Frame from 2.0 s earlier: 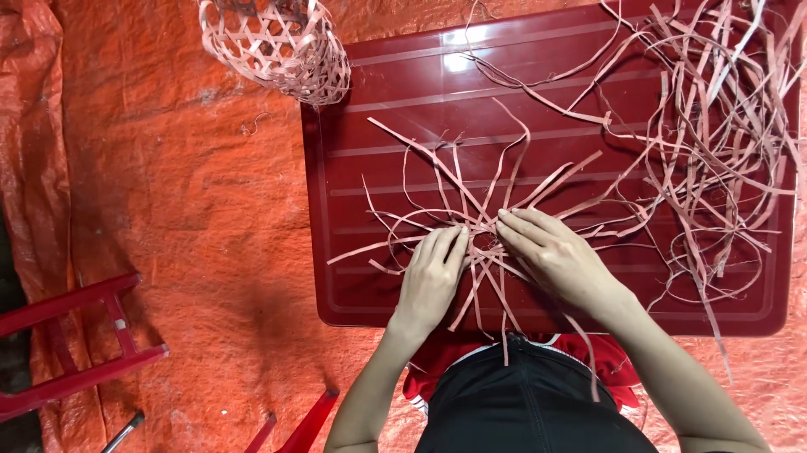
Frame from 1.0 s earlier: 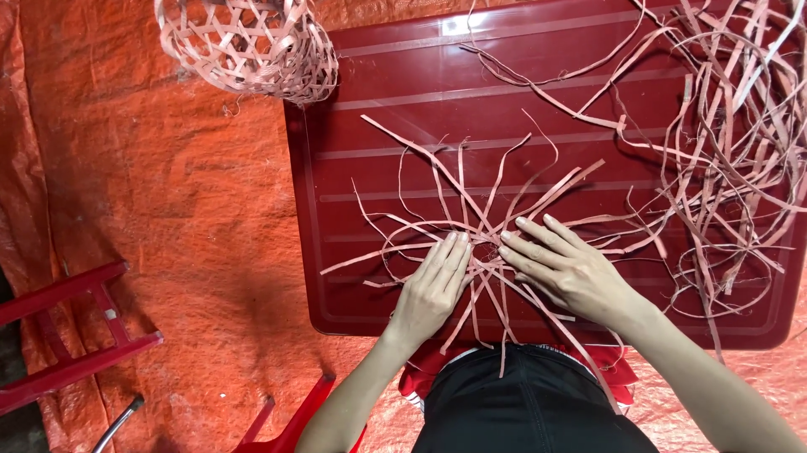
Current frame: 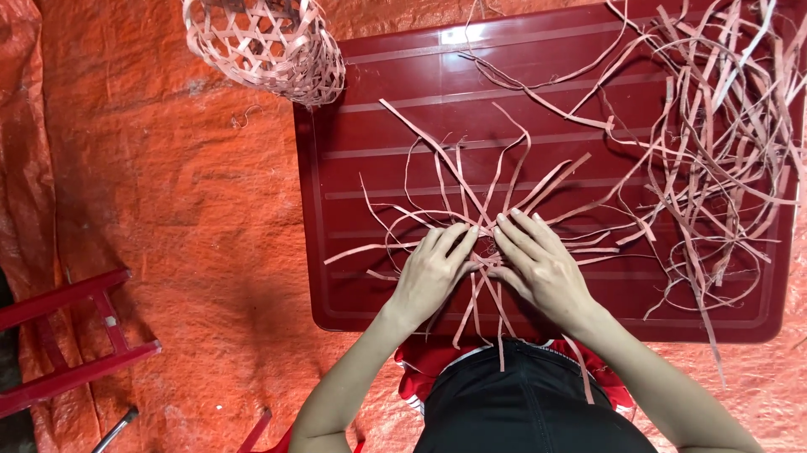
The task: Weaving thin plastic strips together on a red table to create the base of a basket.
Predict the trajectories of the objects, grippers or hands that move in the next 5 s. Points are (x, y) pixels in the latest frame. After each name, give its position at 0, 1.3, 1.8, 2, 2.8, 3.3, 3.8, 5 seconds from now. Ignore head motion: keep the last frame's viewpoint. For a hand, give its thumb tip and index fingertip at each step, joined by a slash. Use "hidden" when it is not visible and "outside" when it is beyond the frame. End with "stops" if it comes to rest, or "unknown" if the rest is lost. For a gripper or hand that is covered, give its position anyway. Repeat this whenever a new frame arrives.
left hand: (479, 261)/(477, 227) (473, 264)/(470, 237) (473, 263)/(473, 240) (474, 264)/(475, 240) (484, 263)/(482, 229) (484, 258)/(483, 232) (486, 267)/(479, 232) (481, 285)/(480, 251)
right hand: (488, 267)/(491, 231) (500, 268)/(499, 234) (497, 263)/(496, 233) (498, 264)/(495, 232) (504, 264)/(497, 237) (503, 257)/(496, 241) (509, 260)/(499, 236) (517, 279)/(501, 253)

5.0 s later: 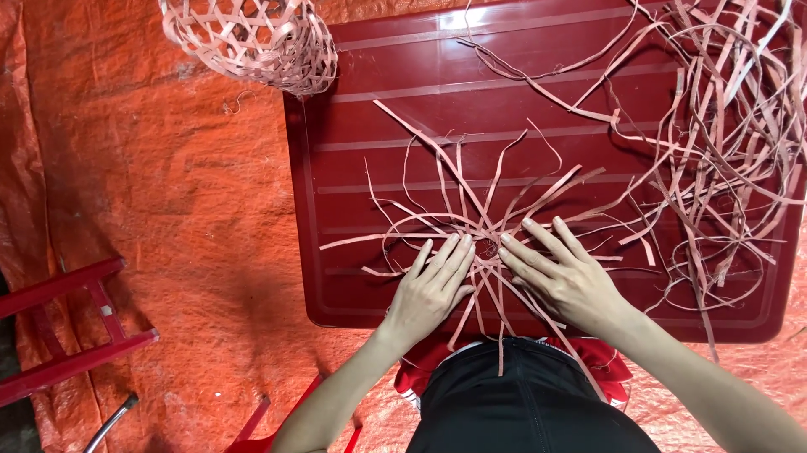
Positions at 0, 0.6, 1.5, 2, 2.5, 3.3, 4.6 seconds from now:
left hand: (477, 285)/(476, 250) (473, 280)/(473, 247) (472, 265)/(476, 233) (472, 272)/(462, 242) (481, 274)/(463, 246) (479, 273)/(457, 242) (477, 272)/(466, 234)
right hand: (514, 279)/(498, 252) (508, 278)/(495, 256) (495, 267)/(491, 238) (503, 264)/(495, 229) (507, 261)/(484, 225) (501, 265)/(492, 229) (499, 262)/(497, 228)

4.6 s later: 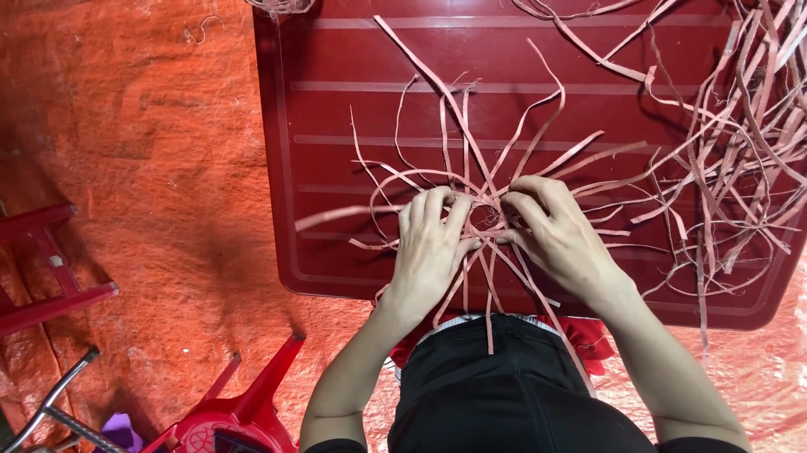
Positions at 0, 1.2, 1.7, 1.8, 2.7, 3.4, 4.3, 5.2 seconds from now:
star-shaped woven base of pink strips: (484, 219) (486, 218) (491, 215) (491, 215) (487, 217) (489, 216) (496, 219) (505, 217)
left hand: (474, 245)/(467, 202) (476, 244)/(464, 191) (486, 246)/(488, 197) (482, 248)/(484, 198) (482, 248)/(494, 210) (467, 241)/(475, 215) (516, 228)/(527, 222) (505, 226)/(529, 210)
right hand: (500, 236)/(503, 197) (504, 233)/(508, 198) (537, 229)/(529, 209) (534, 228)/(527, 208) (528, 217)/(526, 207) (540, 225)/(533, 215) (554, 257)/(553, 236) (590, 243)/(588, 238)

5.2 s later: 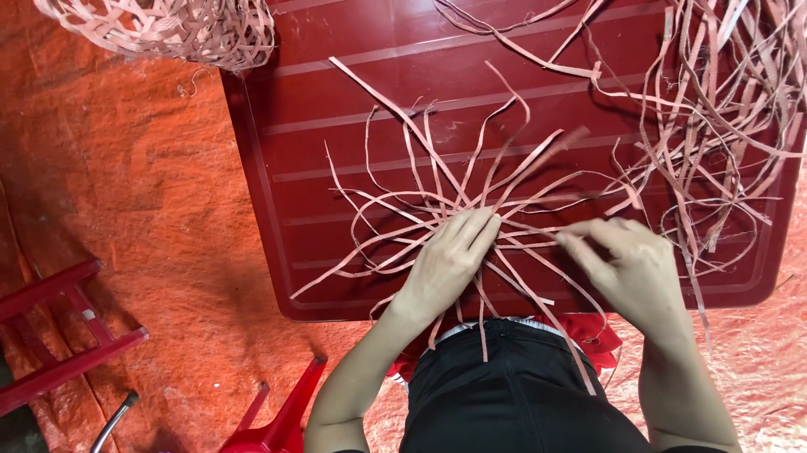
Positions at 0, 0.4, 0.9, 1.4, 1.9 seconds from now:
left hand: (479, 235)/(497, 218) (474, 235)/(493, 224) (486, 227)/(502, 224) (454, 237)/(486, 209) (398, 259)/(418, 235)
right hand: (561, 241)/(560, 236) (572, 214)/(548, 199) (526, 254)/(525, 244) (523, 216)/(527, 210) (525, 217)/(534, 208)

